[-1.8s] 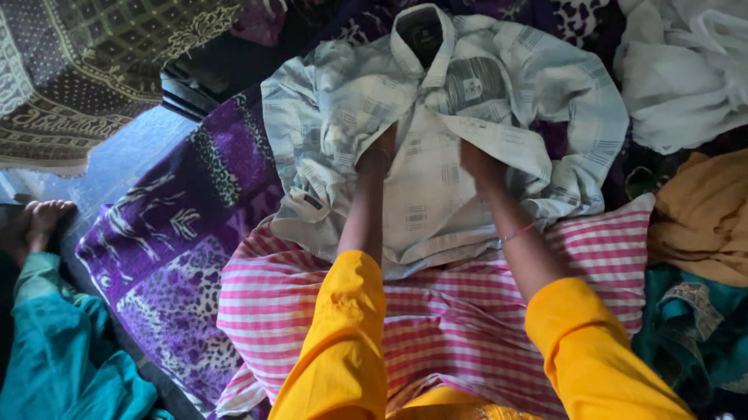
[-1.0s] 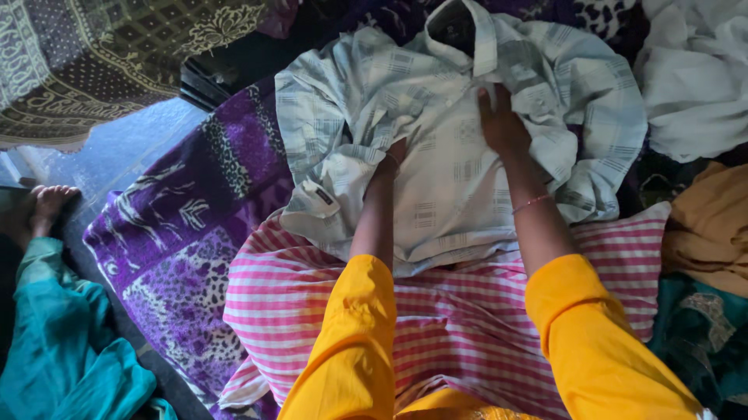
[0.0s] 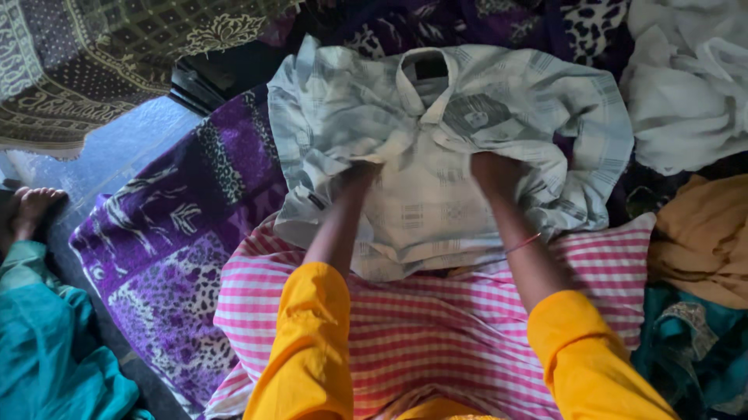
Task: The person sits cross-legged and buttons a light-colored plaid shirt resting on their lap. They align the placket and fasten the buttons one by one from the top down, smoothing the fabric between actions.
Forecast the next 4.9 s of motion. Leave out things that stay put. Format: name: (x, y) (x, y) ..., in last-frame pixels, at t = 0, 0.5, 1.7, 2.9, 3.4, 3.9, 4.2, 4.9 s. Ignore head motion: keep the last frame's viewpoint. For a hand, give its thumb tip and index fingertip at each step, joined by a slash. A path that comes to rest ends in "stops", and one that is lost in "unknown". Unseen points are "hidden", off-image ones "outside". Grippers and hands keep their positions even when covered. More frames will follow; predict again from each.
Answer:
light-colored plaid shirt: (442, 154) (436, 149) (441, 157) (427, 152) (424, 140) (436, 140) (430, 141) (426, 154)
left hand: (384, 141)/(374, 133) (382, 124)/(370, 120) (388, 157)/(379, 155) (426, 154)/(422, 124) (432, 104)/(421, 69) (405, 94)/(376, 70) (400, 110)/(374, 77) (397, 183)/(386, 148)
right hand: (473, 143)/(485, 124) (453, 106)/(460, 93) (489, 147)/(502, 148) (453, 126)/(452, 112) (447, 109)/(446, 100) (458, 114)/(459, 113) (458, 127)/(458, 125) (439, 186)/(464, 158)

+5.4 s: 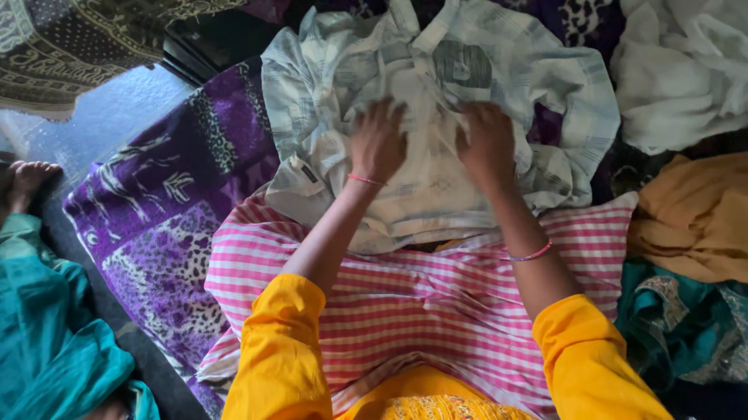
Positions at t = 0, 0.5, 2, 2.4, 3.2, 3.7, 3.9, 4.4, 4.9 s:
light-colored plaid shirt: (435, 119) (434, 129) (434, 141) stops
left hand: (403, 136)/(403, 108) (374, 181)/(386, 169) (404, 141)/(401, 135) (409, 140)/(404, 133) (414, 153)/(416, 143) (413, 151)/(423, 137) (417, 150)/(419, 140) (399, 153)/(394, 151) (414, 153)/(407, 150)
right hand: (457, 134)/(460, 107) (482, 164)/(483, 147) (437, 137)/(446, 135) (443, 135)/(449, 131) (447, 163)/(452, 152) (438, 146)/(446, 144) (436, 150)/(446, 149) (433, 157)/(442, 151) (431, 158)/(439, 152)

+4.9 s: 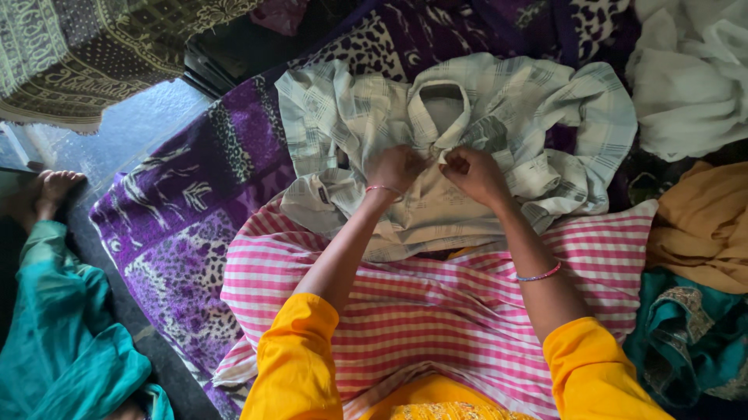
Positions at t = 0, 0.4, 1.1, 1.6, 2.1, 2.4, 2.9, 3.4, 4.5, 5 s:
left hand: (424, 163)/(417, 160) (433, 165)/(434, 158) (430, 157)/(429, 154) stops
right hand: (441, 169)/(449, 162) (458, 147)/(456, 149) (439, 160)/(439, 161) (443, 159)/(439, 161) (440, 160)/(439, 160) (439, 162)/(440, 160) stops

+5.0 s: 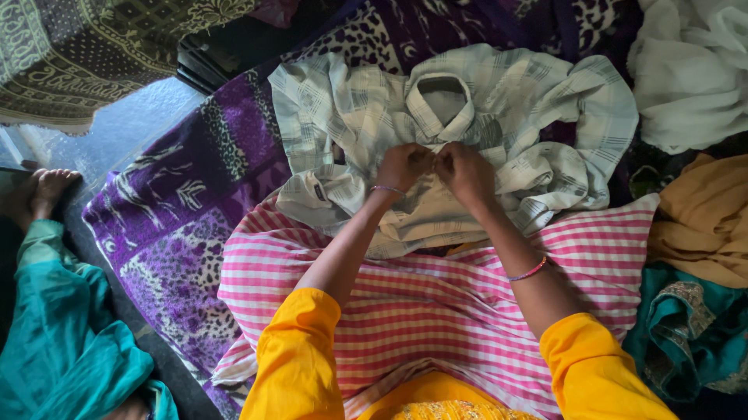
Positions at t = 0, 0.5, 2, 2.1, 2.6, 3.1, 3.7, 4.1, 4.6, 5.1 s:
left hand: (432, 158)/(427, 153) (432, 160)/(426, 158) (425, 161)/(430, 157) (426, 161)/(429, 156) (430, 158)/(426, 159) (433, 159)/(428, 161) (430, 156)/(428, 157) (425, 144)/(426, 141) (417, 133)/(415, 130) (424, 166)/(423, 158)
right hand: (436, 162)/(444, 157) (435, 162)/(444, 158) (432, 161)/(441, 156) (433, 162)/(442, 157) (434, 161)/(441, 158) (438, 163)/(447, 155) (442, 163)/(444, 152) (436, 160)/(445, 144) (444, 154)/(448, 148) (456, 153)/(472, 151)

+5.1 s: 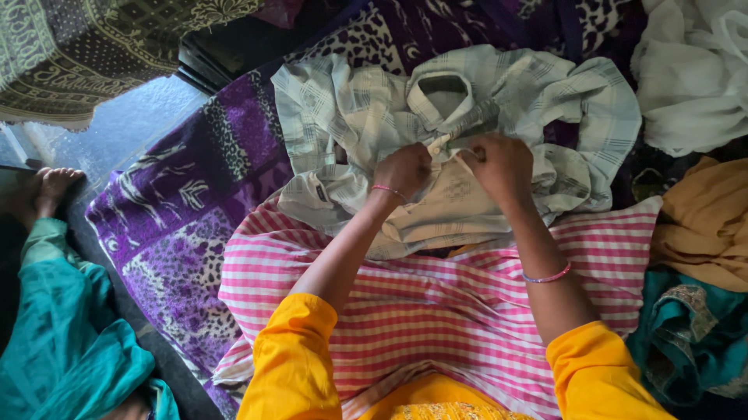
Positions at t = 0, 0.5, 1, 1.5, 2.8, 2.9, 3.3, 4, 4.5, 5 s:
left hand: (426, 166)/(425, 158) (430, 173)/(423, 170) (427, 170)/(418, 167) (428, 172)/(416, 154) (423, 177)/(420, 175) (424, 174)/(420, 172) (425, 179)/(423, 173) (425, 168)/(413, 157) (438, 175)/(429, 163) (432, 155)/(430, 150)
right hand: (459, 153)/(475, 151) (471, 195)/(477, 187) (447, 170)/(459, 167) (465, 187)/(477, 180) (443, 166)/(458, 175) (443, 166)/(459, 175) (444, 165)/(460, 168) (476, 131)/(475, 138) (481, 126)/(483, 135) (483, 125)/(485, 133)

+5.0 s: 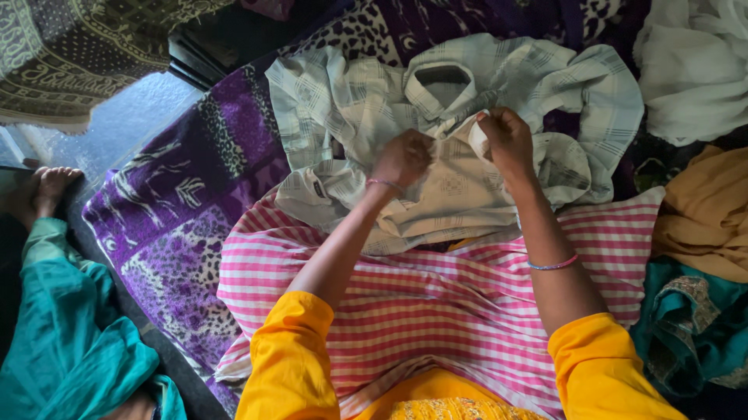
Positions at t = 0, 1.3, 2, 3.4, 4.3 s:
left hand: (429, 149)/(426, 144) (428, 170)/(423, 154) (408, 174)/(407, 175) (428, 152)/(427, 150) (428, 153)/(430, 151)
right hand: (480, 117)/(482, 125) (486, 113)/(488, 122) (484, 113)/(487, 123) (430, 152)/(436, 149) (433, 152)/(441, 152)

